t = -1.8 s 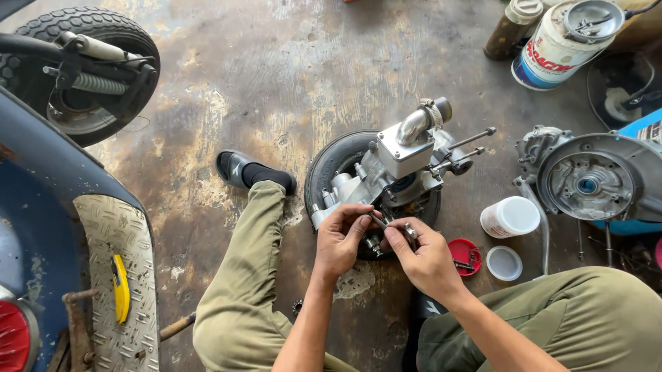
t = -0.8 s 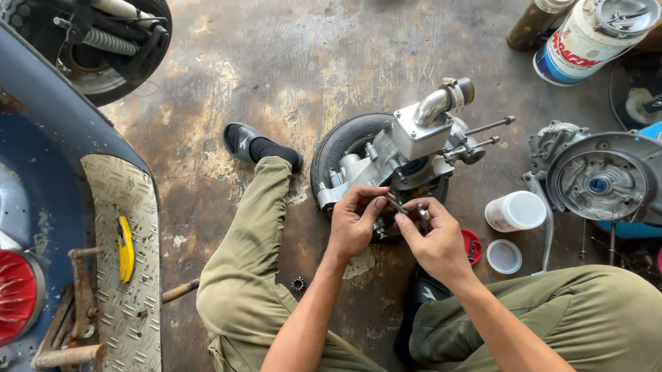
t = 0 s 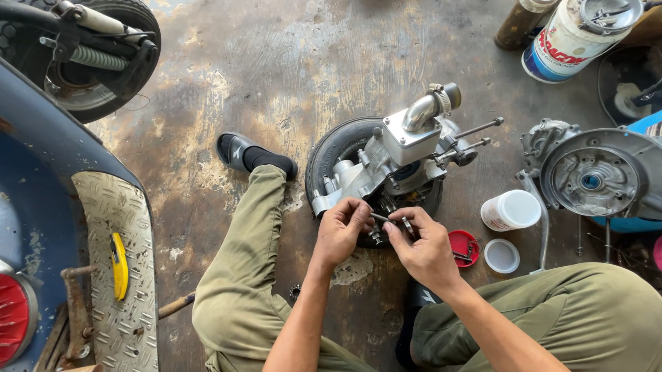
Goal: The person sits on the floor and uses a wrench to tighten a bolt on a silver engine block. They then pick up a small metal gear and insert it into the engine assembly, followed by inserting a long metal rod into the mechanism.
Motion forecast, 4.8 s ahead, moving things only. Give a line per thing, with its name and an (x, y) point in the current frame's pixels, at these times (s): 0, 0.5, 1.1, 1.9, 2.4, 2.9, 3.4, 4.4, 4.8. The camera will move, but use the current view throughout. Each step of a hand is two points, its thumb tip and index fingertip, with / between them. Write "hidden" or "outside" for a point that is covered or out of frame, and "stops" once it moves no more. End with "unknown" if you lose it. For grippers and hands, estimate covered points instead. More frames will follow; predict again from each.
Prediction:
silver open-end wrench: (409, 226) (409, 229) (422, 221) (416, 223) (415, 227) (414, 228) (415, 240) (420, 226) (421, 224)
left hand: (366, 207)/(371, 209) (370, 213)/(374, 205) (353, 201)/(373, 199) (365, 210)/(368, 202) (366, 213)/(369, 206) (369, 213)/(371, 206) (368, 211)/(371, 203) (369, 214)/(370, 203) (376, 219)/(380, 210)

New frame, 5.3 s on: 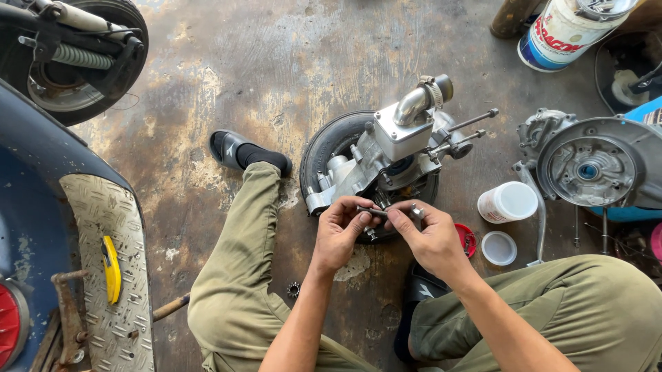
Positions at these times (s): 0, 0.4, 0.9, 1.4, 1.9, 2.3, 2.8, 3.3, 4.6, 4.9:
silver open-end wrench: (419, 215) (417, 213) (417, 215) (413, 217) (413, 218) (399, 231) (403, 233) (405, 221) (398, 218) (397, 217)
thin dark metal bolt: (372, 211) (373, 212) (372, 211) (373, 212) (372, 212) (382, 220) (380, 211) (342, 182) (349, 175) (351, 174)
left hand: (368, 214)/(370, 204) (369, 214)/(371, 205) (368, 213)/(370, 204) (366, 215)/(369, 206) (360, 212)/(367, 207) (377, 218)/(381, 218) (365, 205)/(372, 203) (331, 179)/(328, 174) (339, 170)/(336, 161) (343, 167)/(339, 161)
right hand: (389, 213)/(383, 214) (388, 221)/(387, 211) (388, 219)/(387, 209) (392, 222)/(390, 214) (401, 212)/(389, 206) (387, 223)/(379, 211) (391, 220)/(384, 209) (393, 212)/(387, 201) (388, 211)/(384, 199) (388, 209)/(382, 199)

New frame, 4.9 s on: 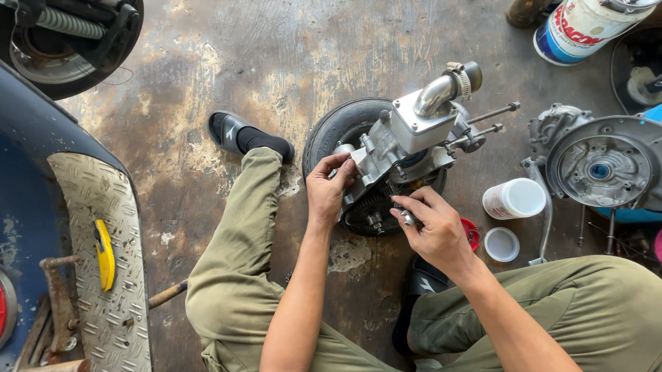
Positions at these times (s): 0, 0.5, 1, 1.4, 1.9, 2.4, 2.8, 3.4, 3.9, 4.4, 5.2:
silver open-end wrench: (408, 217) (408, 210) (386, 207) (379, 207) (385, 210) (396, 213) (397, 214) (389, 210) (385, 210) stops
thin dark metal bolt: (357, 168) (368, 180) (372, 188) stops
left hand: (350, 161)/(345, 155) (359, 169)/(361, 165) (356, 179)/(363, 170) (358, 180)/(360, 164) (357, 180)/(361, 166) (357, 181)/(361, 166) (356, 180)/(361, 166) (355, 181)/(362, 168) (354, 182)/(361, 168) (359, 185)/(362, 168) (368, 188)/(362, 170)
right hand: (398, 208)/(393, 198) (394, 202)/(393, 191) (377, 198)/(377, 188) (370, 195)/(374, 186) (374, 198)/(373, 185) (377, 201)/(384, 197) (381, 202)/(385, 196) (372, 197)/(379, 195) (372, 197)/(379, 195) (372, 197)/(381, 195) (369, 196)/(378, 203)

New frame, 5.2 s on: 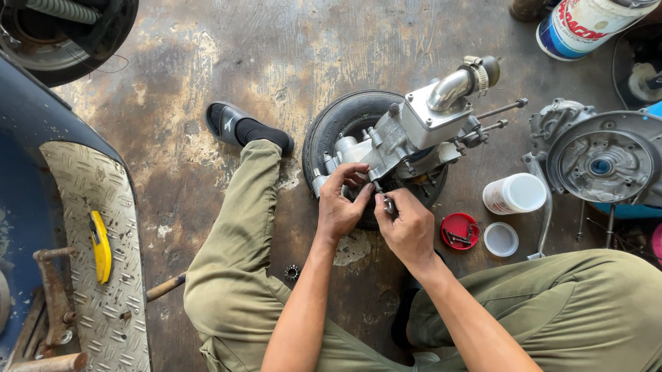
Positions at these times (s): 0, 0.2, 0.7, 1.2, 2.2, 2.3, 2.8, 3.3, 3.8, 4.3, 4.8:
silver open-end wrench: (389, 207) (386, 201) (392, 219) (393, 207) (413, 224) (413, 230) (392, 219) (396, 206) (388, 204) stops
right hand: (375, 195)/(384, 202) (373, 198)/(387, 196) (388, 221)/(387, 201) (383, 195)/(384, 202) (433, 181)/(389, 187) (417, 194)/(397, 187) (386, 218)/(386, 195) (375, 198)/(390, 195) (378, 195)/(383, 200) (381, 193)/(382, 207) (379, 195)/(383, 206)

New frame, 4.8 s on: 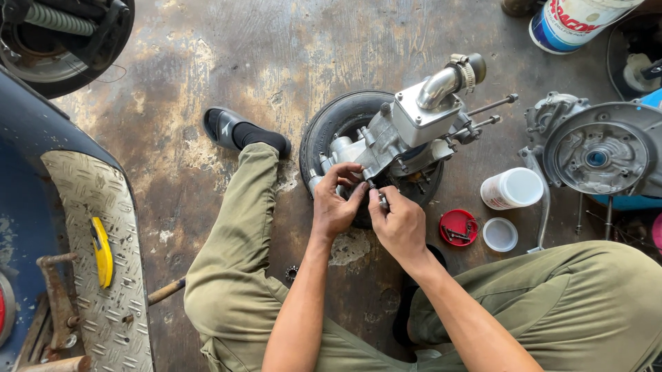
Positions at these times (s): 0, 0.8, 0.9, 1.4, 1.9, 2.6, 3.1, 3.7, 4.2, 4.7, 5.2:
silver open-end wrench: (384, 202) (386, 196) (388, 197) (380, 198) (381, 201) (384, 201) (388, 201) (382, 199) (382, 202) (397, 201) (410, 219)
right hand: (373, 192)/(378, 203) (378, 192)/(374, 203) (379, 191)/(372, 204) (375, 195)/(378, 194) (372, 194)/(378, 201) (372, 190)/(377, 196) (377, 188)/(377, 199) (376, 192)/(378, 206) (374, 190)/(374, 207) (396, 207)/(391, 202) (412, 206)/(392, 191)

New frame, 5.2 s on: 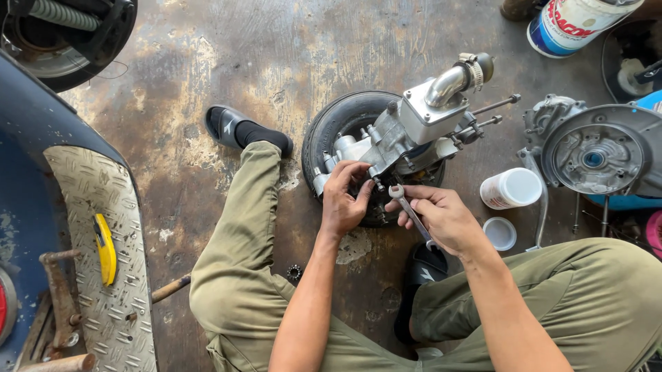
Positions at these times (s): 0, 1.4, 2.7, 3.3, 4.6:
silver open-end wrench: (413, 216) (390, 198) (417, 192) (403, 199) (378, 227)
right hand: (416, 203)/(396, 188) (393, 201)/(390, 192) (397, 189)/(388, 182) (396, 198)/(391, 189) (382, 209)/(381, 202)

